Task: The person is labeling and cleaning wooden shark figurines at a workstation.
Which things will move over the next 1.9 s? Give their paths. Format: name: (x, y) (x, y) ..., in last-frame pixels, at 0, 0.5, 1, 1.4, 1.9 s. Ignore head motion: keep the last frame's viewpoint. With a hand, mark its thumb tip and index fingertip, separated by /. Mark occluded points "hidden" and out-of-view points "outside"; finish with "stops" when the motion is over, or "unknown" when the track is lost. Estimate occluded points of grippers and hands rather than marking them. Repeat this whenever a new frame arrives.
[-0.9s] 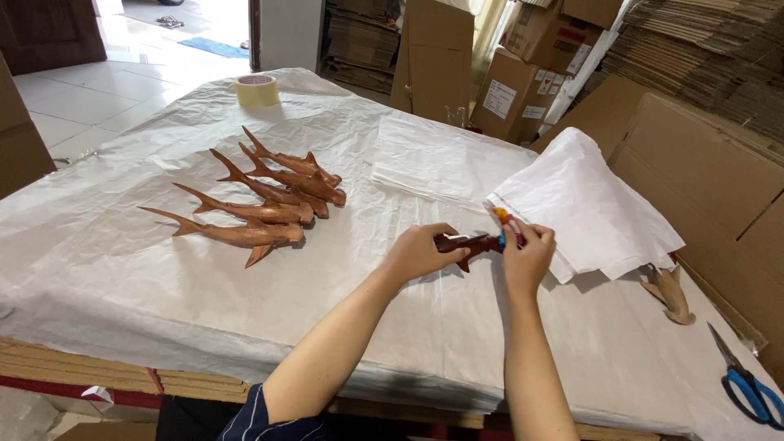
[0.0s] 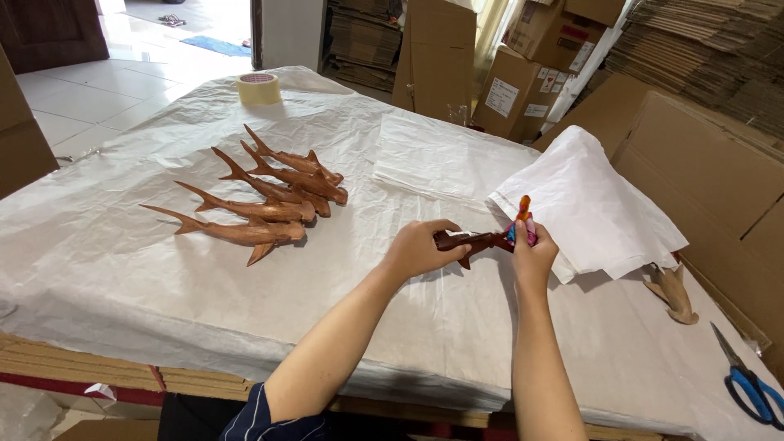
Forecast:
small multicolored cloth: (522, 223) (531, 222) (465, 232) (466, 233) (490, 220)
left hand: (466, 251)/(459, 233) (465, 245)/(453, 229) (459, 249)/(445, 231) (460, 246)/(443, 229) (467, 246)/(452, 229)
right hand: (519, 221)/(519, 221) (527, 220)/(533, 223) (470, 234)/(465, 229) (474, 238)/(470, 218) (508, 224)/(502, 207)

